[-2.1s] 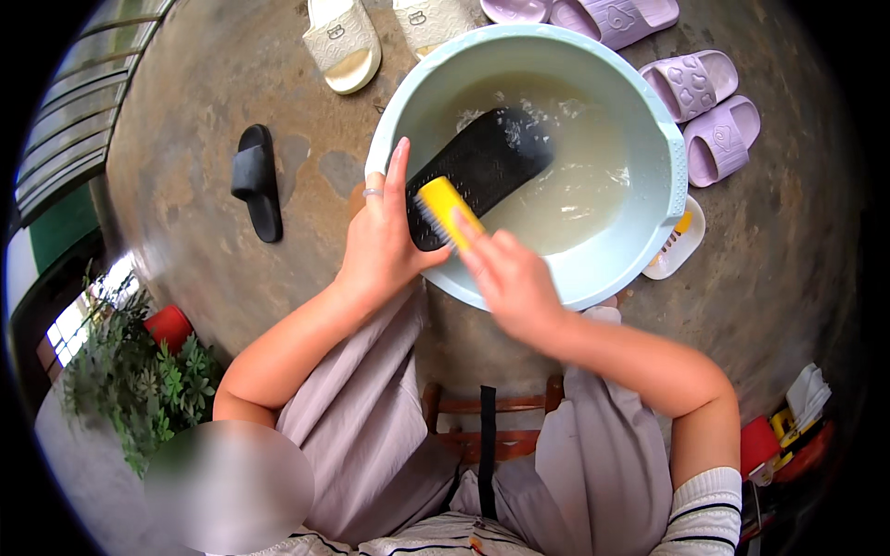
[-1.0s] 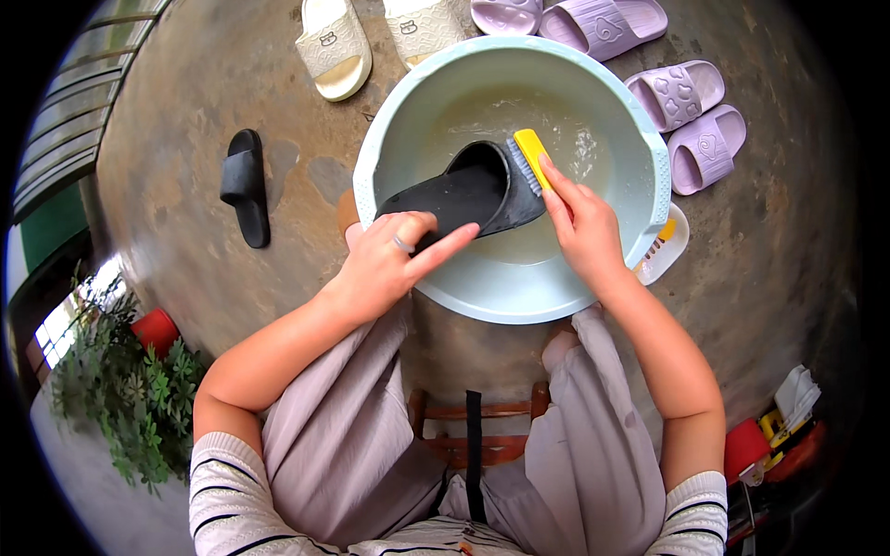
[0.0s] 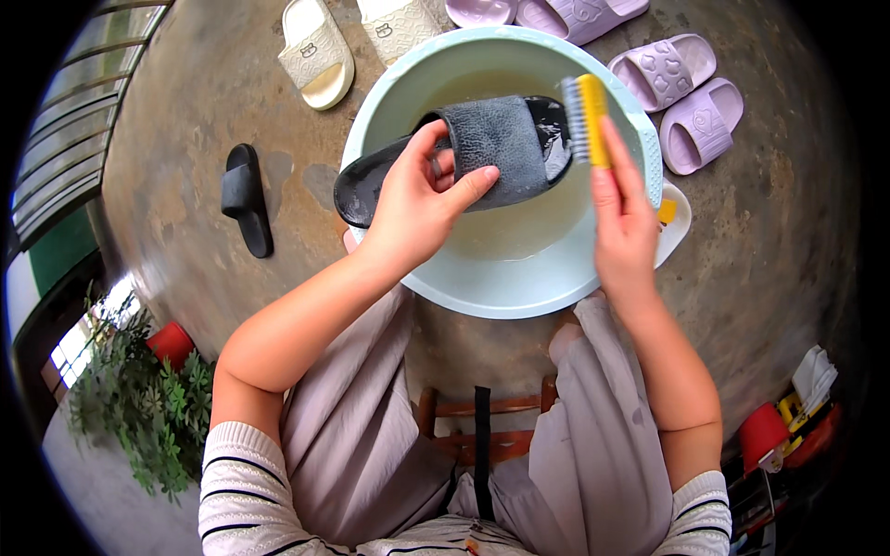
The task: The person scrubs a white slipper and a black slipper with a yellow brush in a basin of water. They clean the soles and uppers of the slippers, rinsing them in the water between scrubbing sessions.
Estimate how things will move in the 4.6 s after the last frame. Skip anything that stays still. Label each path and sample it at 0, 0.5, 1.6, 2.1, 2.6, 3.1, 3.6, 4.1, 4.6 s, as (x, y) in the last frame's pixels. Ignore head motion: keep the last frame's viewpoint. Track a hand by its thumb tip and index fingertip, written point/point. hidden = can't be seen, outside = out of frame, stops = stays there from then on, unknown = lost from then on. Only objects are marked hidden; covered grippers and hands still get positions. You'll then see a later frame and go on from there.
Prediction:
black slipper: (466, 156) (521, 188) (459, 171) (466, 169) (485, 165) (477, 167) (491, 178) (474, 177) (476, 184)
yellow scrub brush with red handle: (591, 128) (620, 122) (515, 132) (493, 175) (488, 176) (492, 188) (512, 112) (507, 208) (495, 142)
left hand: (495, 168)/(474, 130) (490, 223)/(445, 159) (445, 152)/(429, 147) (478, 203)/(443, 135) (465, 188)/(469, 112) (463, 190)/(459, 126) (470, 197)/(477, 138) (456, 198)/(456, 142) (455, 205)/(459, 149)
right hand: (597, 171)/(605, 125) (588, 176)/(626, 108) (533, 161)/(523, 124) (505, 211)/(501, 172) (505, 209)/(497, 174) (504, 230)/(497, 192) (523, 148)/(525, 101) (519, 242)/(514, 203) (511, 185)/(508, 142)

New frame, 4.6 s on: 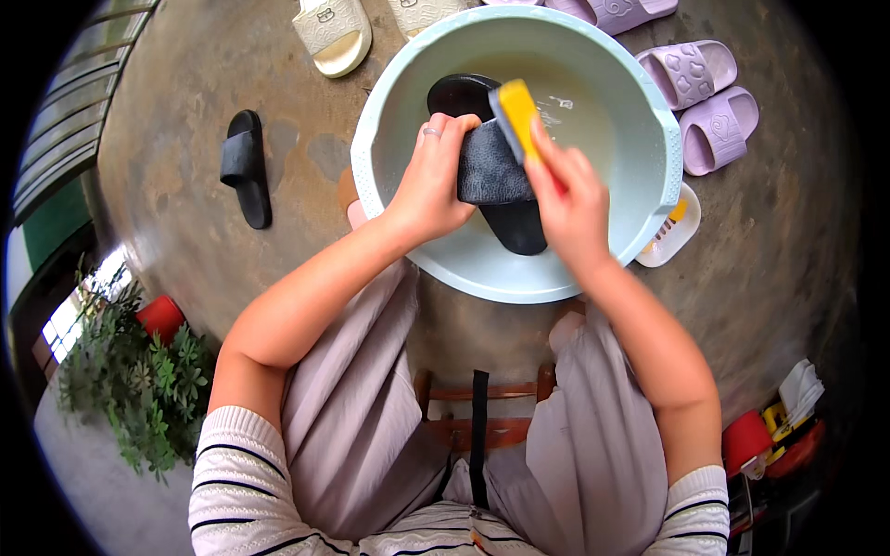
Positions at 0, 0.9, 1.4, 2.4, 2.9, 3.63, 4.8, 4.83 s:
black slipper: (495, 163) (482, 158) (487, 153) (486, 156) (488, 159) (486, 166) (515, 153) (515, 153)
yellow scrub brush with red handle: (519, 122) (541, 91) (502, 146) (506, 150) (528, 130) (530, 102) (636, 129) (637, 135)
left hand: (471, 184)/(481, 125) (459, 186)/(450, 121) (495, 193)/(475, 119) (490, 199)/(478, 125) (483, 205)/(469, 129) (468, 211)/(454, 137) (490, 179)/(505, 91) (490, 179)/(505, 91)
right hand: (531, 167)/(533, 123) (556, 126)/(535, 93) (512, 187)/(506, 145) (515, 193)/(515, 151) (533, 153)/(539, 122) (531, 129)/(531, 103) (646, 178)/(639, 138) (652, 186)/(640, 145)

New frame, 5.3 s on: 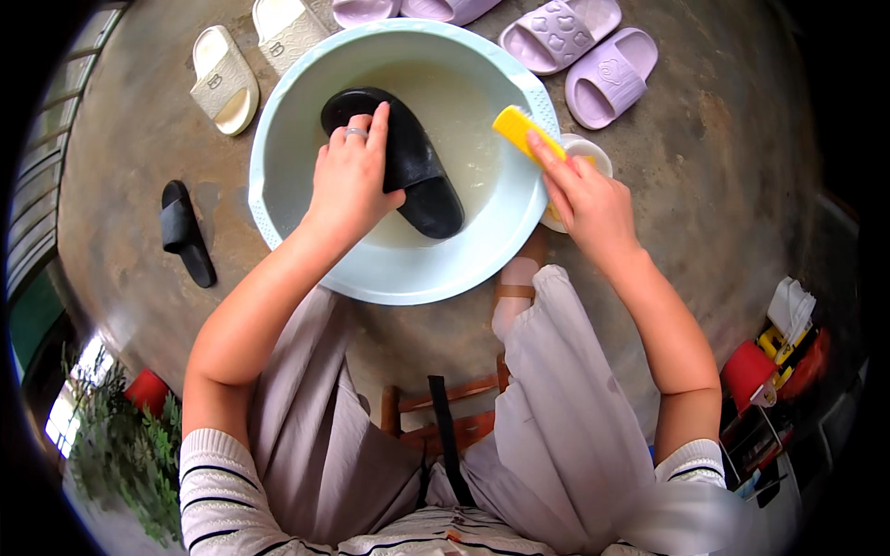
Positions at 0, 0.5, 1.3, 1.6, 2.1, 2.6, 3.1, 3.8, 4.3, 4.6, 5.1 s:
black slipper: (403, 160) (395, 165) (383, 184) (380, 192) (374, 190) (385, 182) (386, 190) (387, 190) (380, 201) (345, 171) (359, 155)
yellow scrub brush with red handle: (527, 136) (568, 217) (465, 200) (390, 156) (416, 181) (433, 159) (424, 165) (420, 172) (411, 169) (376, 170) (396, 128)
left hand: (389, 193)/(382, 107) (376, 192)/(369, 109) (387, 223)/(341, 146) (386, 228)/(345, 151) (377, 229)/(343, 146) (391, 228)/(361, 142) (375, 230)/(373, 146) (359, 218)/(365, 143) (346, 251)/(363, 167) (340, 233)/(309, 146) (358, 213)/(320, 130)
right hand: (552, 182)/(530, 139) (575, 239)/(577, 208) (482, 228)/(464, 190) (433, 197)/(406, 166) (436, 200)/(411, 168) (453, 193)/(438, 153) (444, 191)/(433, 158) (438, 191)/(429, 162) (433, 196)/(420, 160) (402, 208)/(382, 169) (407, 181)/(394, 140)

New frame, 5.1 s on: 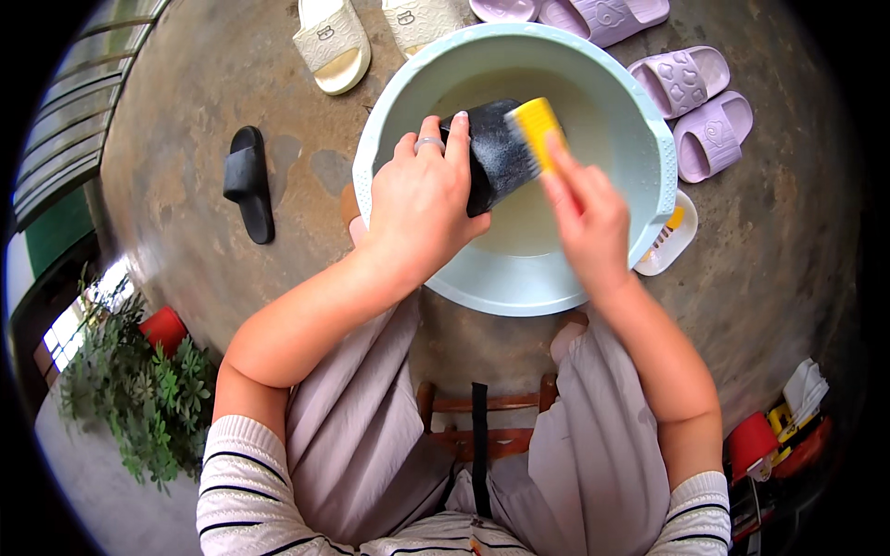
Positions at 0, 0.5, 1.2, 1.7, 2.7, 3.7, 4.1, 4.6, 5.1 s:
black slipper: (489, 150) (502, 151) (502, 155) (520, 151) (531, 147) (496, 145) (502, 179) (480, 167) (476, 199)
yellow scrub brush with red handle: (538, 136) (525, 167) (515, 167) (522, 144) (606, 130) (505, 173) (521, 103) (528, 172) (533, 207)
left hand: (471, 208)/(456, 113) (476, 210)/(471, 118) (483, 211)/(465, 116) (494, 209)/(490, 94) (551, 203)/(480, 98) (501, 211)/(441, 85) (515, 216)/(474, 128) (479, 192)/(435, 159) (430, 242)/(429, 218)
right hand: (536, 191)/(536, 148) (544, 202)/(545, 159) (539, 198)/(537, 157) (538, 201)/(534, 157) (581, 166)/(617, 117) (524, 215)/(517, 164) (534, 143)/(541, 99) (530, 210)/(538, 166) (533, 241)/(537, 200)

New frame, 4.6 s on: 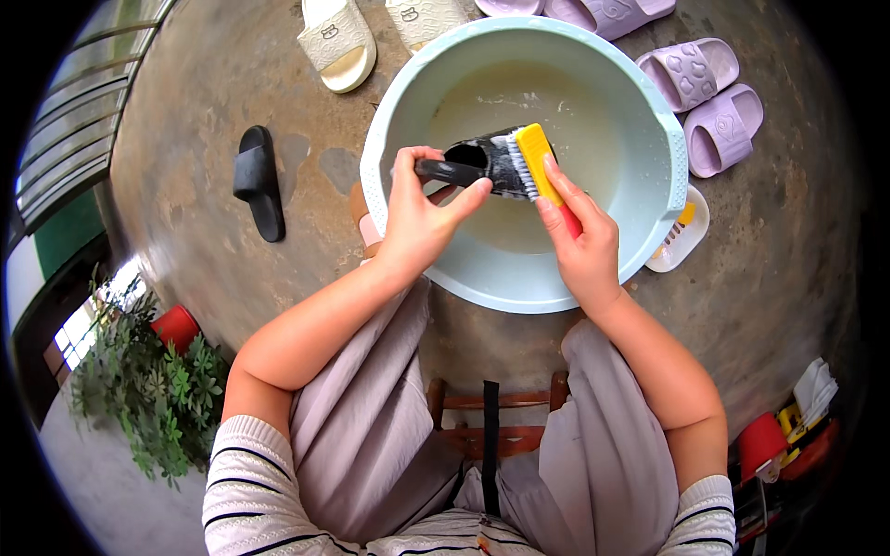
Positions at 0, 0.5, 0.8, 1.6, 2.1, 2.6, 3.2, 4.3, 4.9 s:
black slipper: (487, 163) (484, 195) (473, 181) (469, 168) (469, 162) (479, 154) (493, 181) (486, 149) (496, 162)
yellow scrub brush with red handle: (535, 167) (541, 202) (501, 191) (472, 200) (496, 205) (551, 160) (509, 177) (516, 134) (489, 155)
left hand: (486, 188)/(441, 155) (438, 239)/(437, 215) (445, 232)/(447, 222) (448, 223)/(445, 217) (462, 233)/(472, 232) (474, 195)/(430, 123) (491, 244)/(470, 146) (459, 125)/(464, 106) (450, 159)/(455, 146)
right hand: (538, 206)/(545, 161) (541, 237)/(545, 195) (514, 237)/(511, 185) (506, 217)/(505, 172) (519, 231)/(514, 184) (558, 198)/(563, 153) (533, 205)/(537, 154) (536, 170)/(539, 125) (518, 182)/(524, 132)

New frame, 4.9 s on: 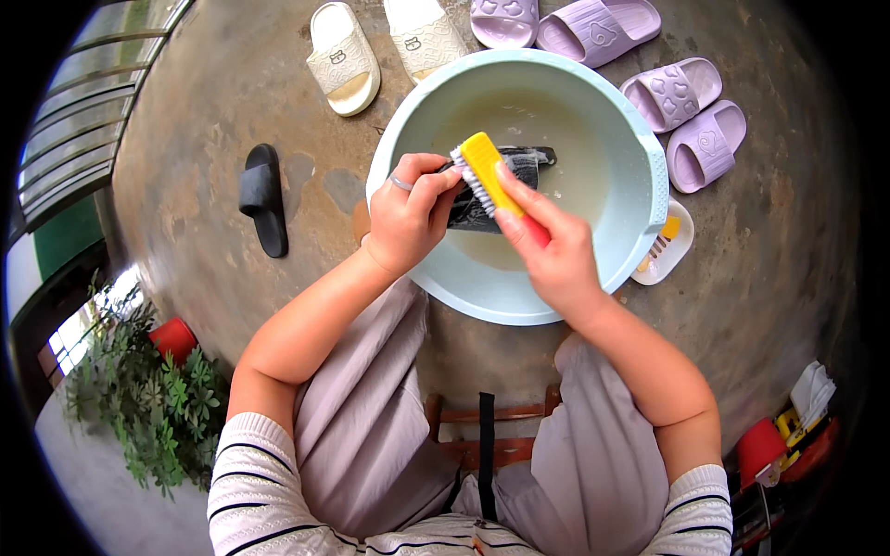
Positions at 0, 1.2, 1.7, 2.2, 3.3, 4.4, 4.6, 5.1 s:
black slipper: (494, 183) (460, 179) (470, 181) (480, 181) (527, 167) (518, 211) (512, 222) (525, 179)
yellow scrub brush with red handle: (487, 177) (555, 161) (566, 129) (563, 157) (592, 198) (582, 236) (560, 251) (606, 238)
left hand: (451, 180)/(457, 169) (395, 169)/(416, 138) (411, 183)/(420, 150) (421, 186)/(433, 152) (533, 202)/(503, 115) (520, 248)/(533, 192) (502, 254)/(553, 193) (521, 220)/(552, 177)
right hand: (513, 202)/(519, 156) (589, 175)/(585, 134) (581, 176)/(574, 142) (574, 195)/(579, 168) (631, 222)/(627, 189) (590, 263)/(586, 239) (570, 272)/(564, 247) (625, 265)/(620, 243)

